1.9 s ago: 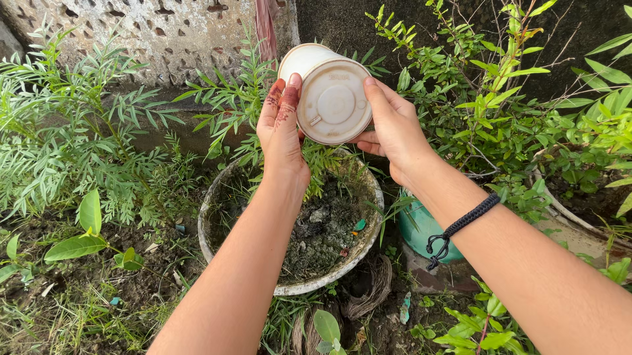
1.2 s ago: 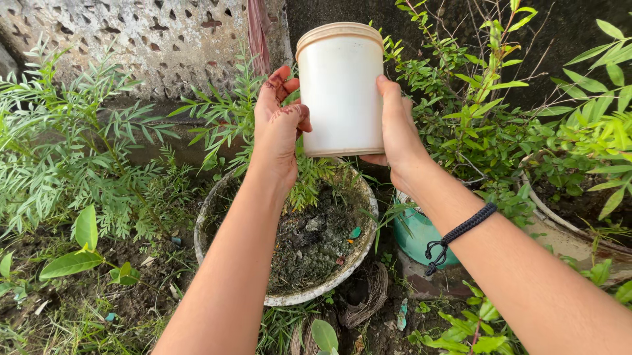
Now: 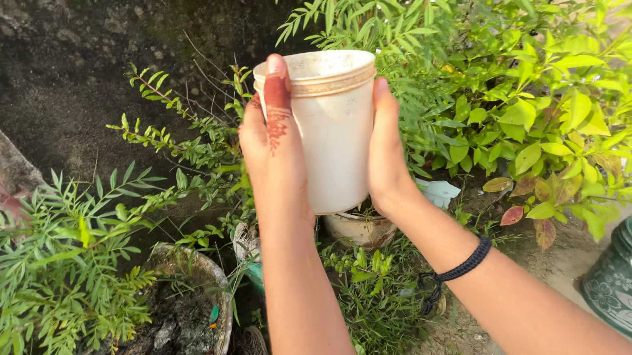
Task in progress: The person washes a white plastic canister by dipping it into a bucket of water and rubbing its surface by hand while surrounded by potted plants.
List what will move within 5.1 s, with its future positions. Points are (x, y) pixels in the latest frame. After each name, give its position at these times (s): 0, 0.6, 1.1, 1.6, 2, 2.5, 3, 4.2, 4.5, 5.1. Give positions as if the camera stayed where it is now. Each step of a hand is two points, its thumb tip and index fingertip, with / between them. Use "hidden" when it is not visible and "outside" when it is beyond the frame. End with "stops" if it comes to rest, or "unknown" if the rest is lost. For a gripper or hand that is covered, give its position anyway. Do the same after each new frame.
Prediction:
white plastic canister: (324, 133) (466, 141) (585, 151) outside outside outside outside outside outside outside
left hand: (270, 66)/(297, 81) (443, 87)/(433, 92) (577, 109)/(559, 118) (627, 147)/(620, 149) outside outside outside outside outside (610, 271)/(610, 246)
right hand: (386, 82)/(326, 88) (518, 107)/(467, 103) outside/(592, 122) outside outside outside outside outside outside outside

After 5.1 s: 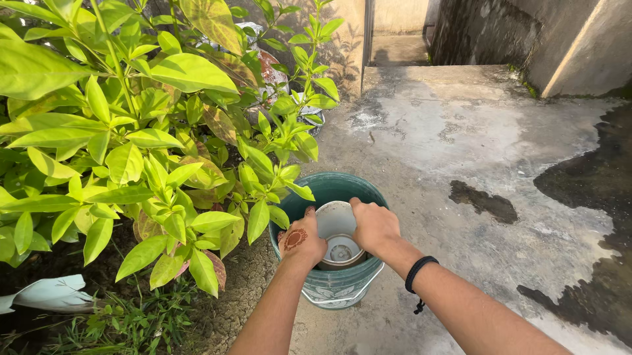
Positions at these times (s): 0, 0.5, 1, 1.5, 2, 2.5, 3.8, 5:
white plastic canister: (339, 235) (318, 232) (317, 233) (340, 266) (307, 283) outside outside outside
green plastic bucket: (331, 242) (331, 242) (338, 236) (349, 267) (328, 310) outside outside outside
left hand: (320, 243)/(311, 214) (313, 214)/(272, 194) (299, 237)/(286, 242) (318, 244)/(297, 260) (251, 273)/(273, 317) outside unknown
right hand: (362, 228)/(355, 208) (374, 196)/(397, 181) (384, 202)/(386, 200) (391, 220)/(388, 216) (369, 237)/(364, 232) (311, 303)/(302, 303) outside outside

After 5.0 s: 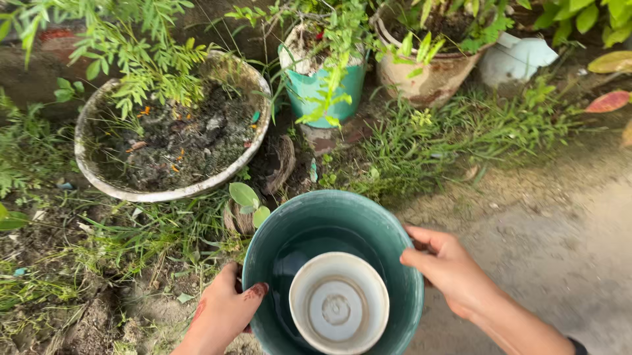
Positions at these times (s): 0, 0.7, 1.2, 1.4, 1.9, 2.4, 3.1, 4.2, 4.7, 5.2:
white plastic canister: (339, 303) (238, 338) outside outside (245, 332) (254, 327) (238, 328) (286, 318) (262, 318) (241, 303)
green plastic bucket: (333, 279) (245, 301) (248, 322) stops
left hand: (263, 286)/(246, 283) (175, 296)/(134, 314) (188, 334)/(174, 295) (204, 343)/(188, 310) (249, 300)/(246, 274) (242, 268)/(234, 271) (233, 252)/(249, 262) (254, 256)/(254, 264) (250, 261)/(250, 265) (257, 275)/(251, 263)
right hand: (402, 256)/(390, 231) (312, 269)/(298, 245) outside/(208, 292) outside/(191, 320) outside/(211, 292) outside/(205, 261) outside/(187, 287) outside/(224, 281) outside/(198, 270) outside/(194, 262)

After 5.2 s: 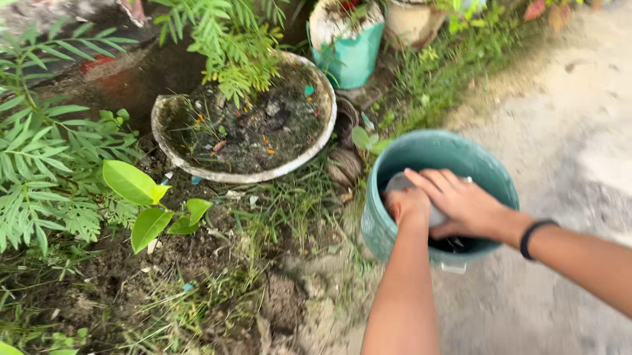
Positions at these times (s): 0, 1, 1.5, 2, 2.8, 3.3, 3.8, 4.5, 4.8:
white plastic canister: (423, 200) (437, 114) (229, 66) (171, 84) (58, 55) (87, 44) (25, 56) outside outside
left hand: (408, 188)/(385, 192) (378, 117)/(400, 103) (145, 90)/(218, 84) (104, 96)/(140, 120) (30, 97)/(47, 109) (56, 70)/(81, 91) outside/(17, 101) outside outside
right hand: (433, 236)/(405, 169) (427, 128)/(488, 40) (211, 53)/outside (159, 67)/(180, 34) (107, 68)/(119, 43) (84, 51)/(128, 22) (23, 45)/(75, 35) outside/(36, 54) outside/(28, 56)

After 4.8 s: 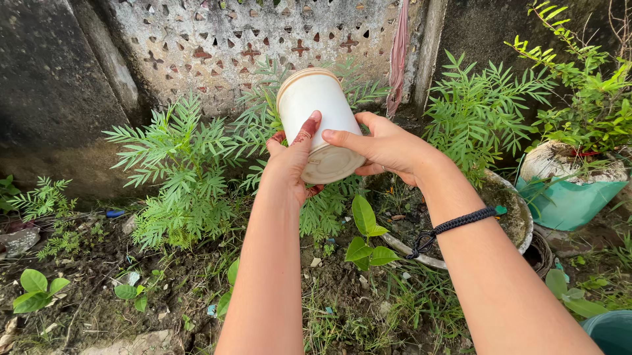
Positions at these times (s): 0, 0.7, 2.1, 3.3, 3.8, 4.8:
left hand: (318, 114)/(285, 134) (314, 112)/(288, 133) (307, 109)/(278, 127) (309, 109)/(285, 123) stops
right hand: (326, 136)/(340, 125) (327, 130)/(339, 129) (324, 117)/(344, 106) (329, 113)/(350, 101) stops

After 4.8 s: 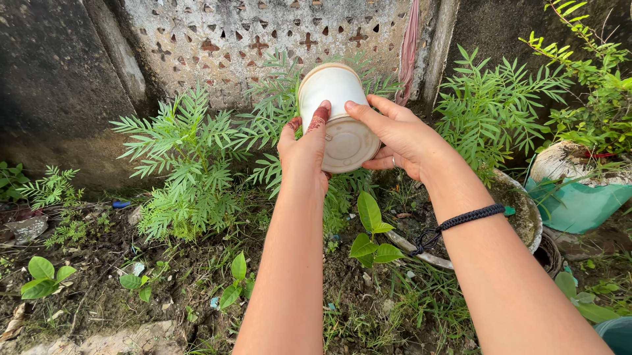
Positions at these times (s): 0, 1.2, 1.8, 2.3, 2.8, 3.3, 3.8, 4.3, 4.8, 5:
white plastic canister: (338, 118) (335, 111) (342, 110) (341, 110) (344, 110) (343, 108) (338, 102) stops
left hand: (326, 104)/(302, 116) (318, 96)/(299, 110) (326, 99)/(307, 112) (327, 94)/(305, 109) (328, 94)/(307, 109) (326, 95)/(305, 106) (321, 88)/(301, 100) stops
right hand: (349, 104)/(367, 98) (347, 95)/(363, 92) (355, 93)/(372, 89) (355, 92)/(366, 91) (356, 92)/(371, 90) (355, 91)/(371, 88) (351, 84)/(366, 83) (351, 83)/(361, 86) (353, 81)/(357, 88) (352, 84)/(356, 91)

